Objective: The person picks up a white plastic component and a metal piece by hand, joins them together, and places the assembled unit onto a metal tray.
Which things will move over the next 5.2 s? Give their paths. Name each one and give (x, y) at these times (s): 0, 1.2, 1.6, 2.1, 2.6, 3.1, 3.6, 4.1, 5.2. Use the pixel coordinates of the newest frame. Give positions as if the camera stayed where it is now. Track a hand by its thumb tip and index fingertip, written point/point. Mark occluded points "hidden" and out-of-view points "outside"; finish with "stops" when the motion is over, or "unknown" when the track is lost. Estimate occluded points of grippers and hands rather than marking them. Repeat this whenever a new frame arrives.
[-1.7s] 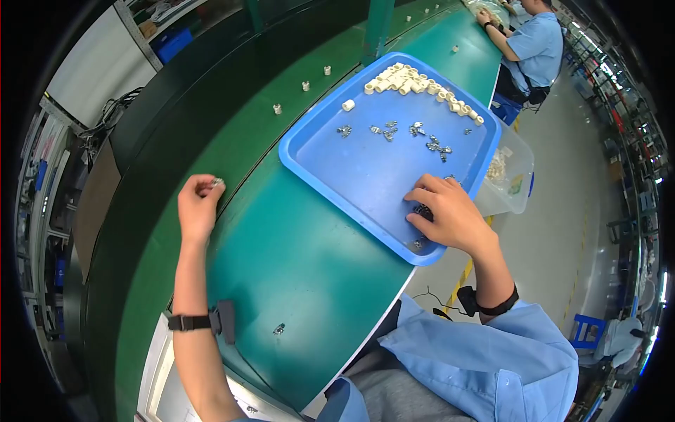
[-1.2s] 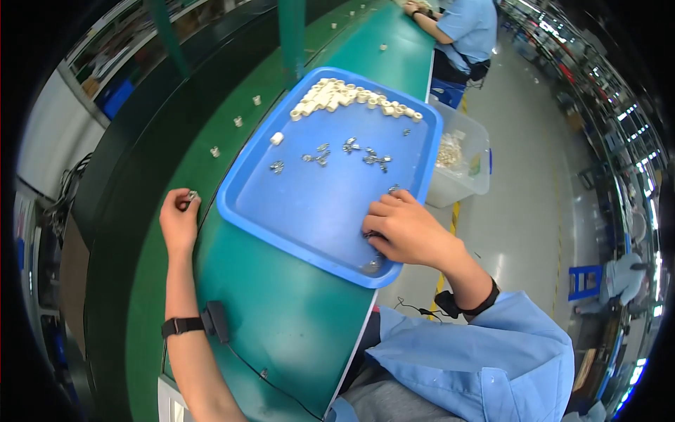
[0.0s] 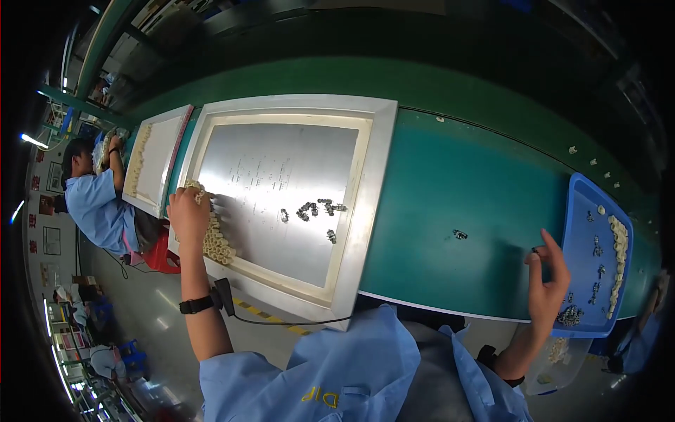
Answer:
white plastic housing: hidden (193, 185) (404, 124) (509, 81) (514, 75) (528, 90) (442, 89) (412, 92) (550, 127)
small metal clip: (536, 251) (497, 239) (507, 216) (504, 124) (473, 129) (478, 131) (421, 105) (401, 97) hidden
left hand: (201, 196)/(197, 193) (206, 201)/(204, 194) (347, 143)/(359, 127) (452, 109)/(469, 105) (446, 109)/(459, 107) (451, 121)/(461, 117) (449, 126)/(458, 112) (397, 97)/(397, 90) (543, 123)/(542, 116)
right hand: (537, 254)/(538, 245) (502, 246)/(506, 237) (513, 224)/(517, 216) (513, 136)/(530, 123) (494, 144)/(507, 141) (500, 154)/(510, 152) (493, 144)/(497, 127) (500, 127)/(497, 97) (570, 282)/(584, 270)

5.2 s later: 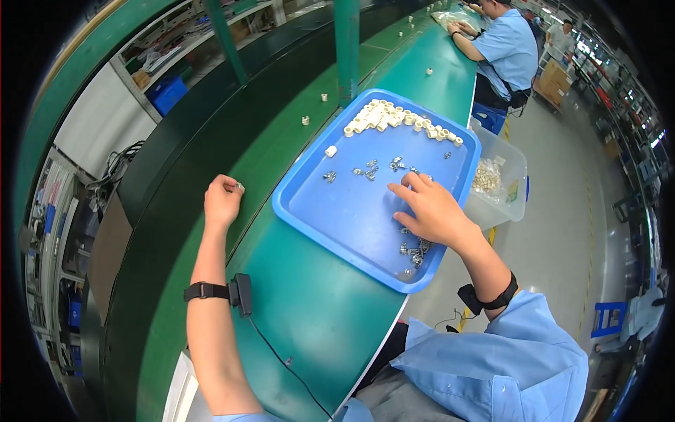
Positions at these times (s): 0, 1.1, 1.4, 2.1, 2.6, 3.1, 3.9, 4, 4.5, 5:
white plastic housing: (239, 187) (259, 158) stops
white plastic housing: hidden hidden hidden hidden hidden (249, 347) (259, 364) (263, 365) (266, 363) (275, 370)
small metal clip: hidden (394, 214) (395, 213) (360, 243) (358, 249) (272, 342) (256, 367) (257, 370) (261, 367) (271, 373)
left hand: (237, 188)/(232, 185) outside outside (188, 410)/(184, 416) (203, 388)/(195, 378) (250, 353)/(237, 342) (261, 366)/(244, 359) (265, 367)/(248, 363) (273, 368)/(254, 361) (274, 368)/(260, 362)
right hand: (400, 218)/(394, 193) (404, 212)/(406, 207) (403, 206)/(397, 196) (367, 249)/(366, 242) (359, 259)/(360, 252) (278, 338)/(262, 330) (263, 374)/(258, 356) (264, 378)/(262, 359) (267, 374)/(263, 359) (271, 376)/(269, 363)

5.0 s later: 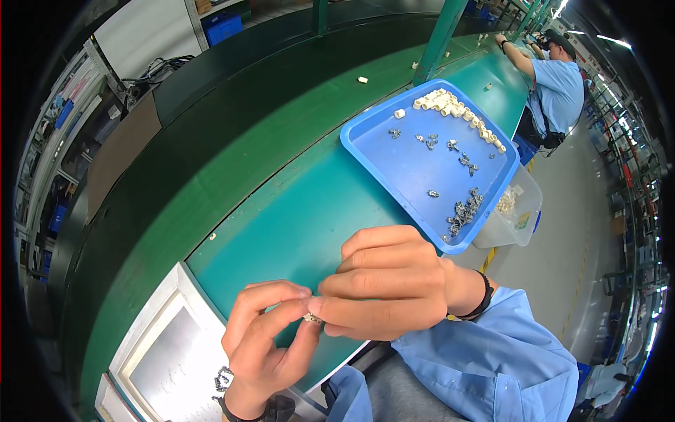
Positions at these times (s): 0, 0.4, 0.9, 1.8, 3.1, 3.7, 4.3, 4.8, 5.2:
white plastic housing: (311, 316) (314, 312) (317, 317) (281, 260) (193, 219) (219, 189) stops
white plastic housing: hidden hidden hidden hidden hidden hidden hidden (208, 319) (302, 304)
small metal clip: (315, 318) (321, 313) (324, 318) (285, 259) hidden hidden hidden hidden hidden
small metal clip: hidden hidden hidden hidden (431, 197) hidden hidden (381, 236) (326, 297)
left hand: (310, 314)/(305, 299) (311, 316)/(308, 299) (316, 318)/(316, 305) (285, 270)/(280, 254) (194, 224)/(190, 221) (131, 367)/(131, 370) (164, 416)/(164, 419) (212, 324)/(203, 310) (306, 309)/(301, 291)
right hand: (321, 321)/(327, 300) (331, 324)/(339, 306) (337, 327)/(343, 311) (352, 265)/(337, 237) (440, 201)/(443, 197) (436, 179)/(431, 169) (437, 177)/(434, 171) (393, 240)/(387, 230) (343, 294)/(335, 285)

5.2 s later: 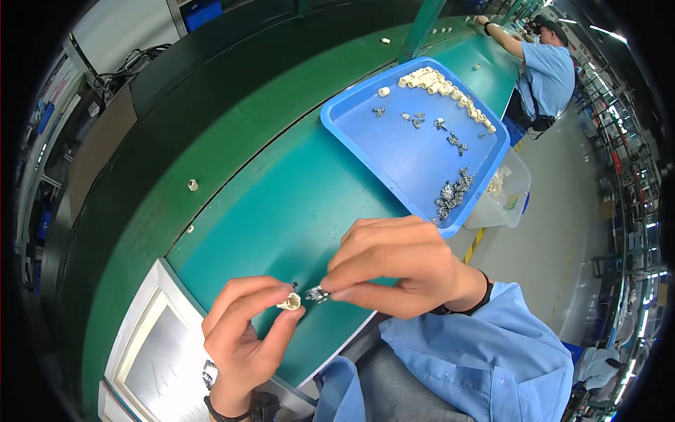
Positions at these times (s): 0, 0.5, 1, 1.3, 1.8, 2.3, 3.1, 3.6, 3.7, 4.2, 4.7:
white plastic housing: (290, 302) (285, 315) (294, 316) (243, 256) (172, 212) (190, 191) stops
white plastic housing: hidden hidden hidden hidden hidden hidden hidden (113, 352) (138, 325) (287, 307) (287, 317)
small metal clip: (316, 294) (298, 313) (300, 315) (246, 255) (172, 211) hidden hidden hidden hidden hidden hidden
small metal clip: hidden hidden hidden hidden hidden hidden hidden hidden (391, 193) (315, 297) (294, 323)
left hand: (295, 307)/(287, 288) (287, 311)/(276, 306) (293, 313)/(286, 308) (250, 262)/(234, 250) (173, 216)/(167, 214) (122, 281)/(111, 279) outside (114, 356)/(107, 351) (145, 332)/(131, 320) (289, 310)/(273, 305) (287, 319)/(272, 317)
right hand: (336, 289)/(325, 280) (317, 315)/(310, 307) (312, 322)/(304, 310) (307, 273)/(288, 248) (420, 178)/(419, 155) (445, 191)/(439, 172) (449, 176)/(449, 176) (415, 183)/(404, 178) (403, 193)/(392, 188) (327, 303)/(325, 288) (305, 335)/(308, 318)

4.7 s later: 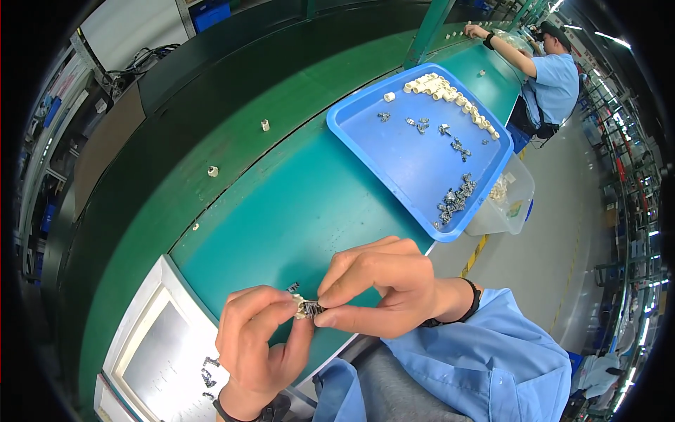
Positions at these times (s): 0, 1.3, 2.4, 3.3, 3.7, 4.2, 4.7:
white plastic housing: (301, 307) (176, 208) (233, 154) stops
small metal clip: (312, 308) (182, 204) hidden hidden hidden hidden hidden
small metal clip: hidden hidden hidden (305, 287) (289, 303) (291, 297) (285, 316)
left hand: (302, 308)/(289, 303) (185, 209)/(178, 204) (157, 421)/outside (272, 311)/(269, 299) (274, 309)/(263, 296) (275, 312)/(271, 297) (274, 318)/(268, 304)
right hand: (322, 321)/(327, 303) (442, 198)/(442, 182) (447, 178)/(445, 173) (324, 282)/(314, 280) (310, 293)/(303, 297) (305, 295)/(300, 295) (298, 322)/(298, 314)

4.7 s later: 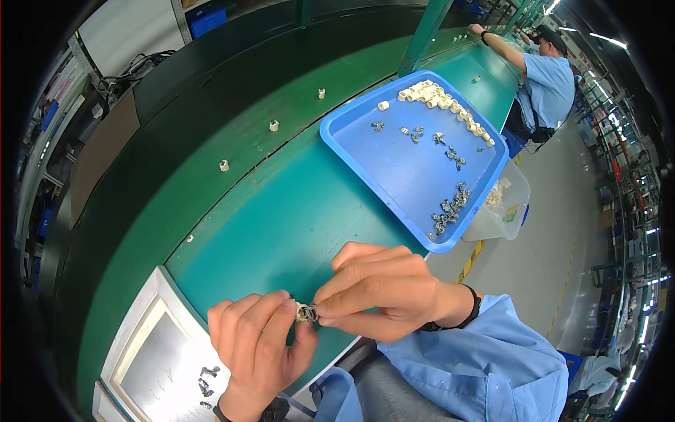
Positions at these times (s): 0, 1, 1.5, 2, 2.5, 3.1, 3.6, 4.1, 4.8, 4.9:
white plastic housing: (301, 312) (305, 310) (274, 271) (201, 186) (216, 179) stops
small metal clip: (309, 313) (309, 311) (275, 271) (202, 185) hidden hidden hidden hidden hidden hidden
small metal clip: hidden hidden hidden hidden hidden hidden hidden (388, 205) (299, 272) (299, 275)
left hand: (292, 317)/(290, 302) (307, 310)/(295, 298) (273, 280)/(265, 267) (202, 188)/(198, 187) (158, 235)/(145, 223) outside outside (125, 370)/(120, 365) (280, 297)/(270, 283) (280, 298)/(270, 284)
right hand: (321, 320)/(324, 311) (322, 318)/(320, 307) (333, 288)/(310, 257) (429, 204)/(431, 185) (425, 225)/(427, 207) (436, 187)/(438, 187) (424, 197)/(422, 193) (398, 213)/(386, 199) (314, 264)/(296, 263) (314, 269)/(294, 267)

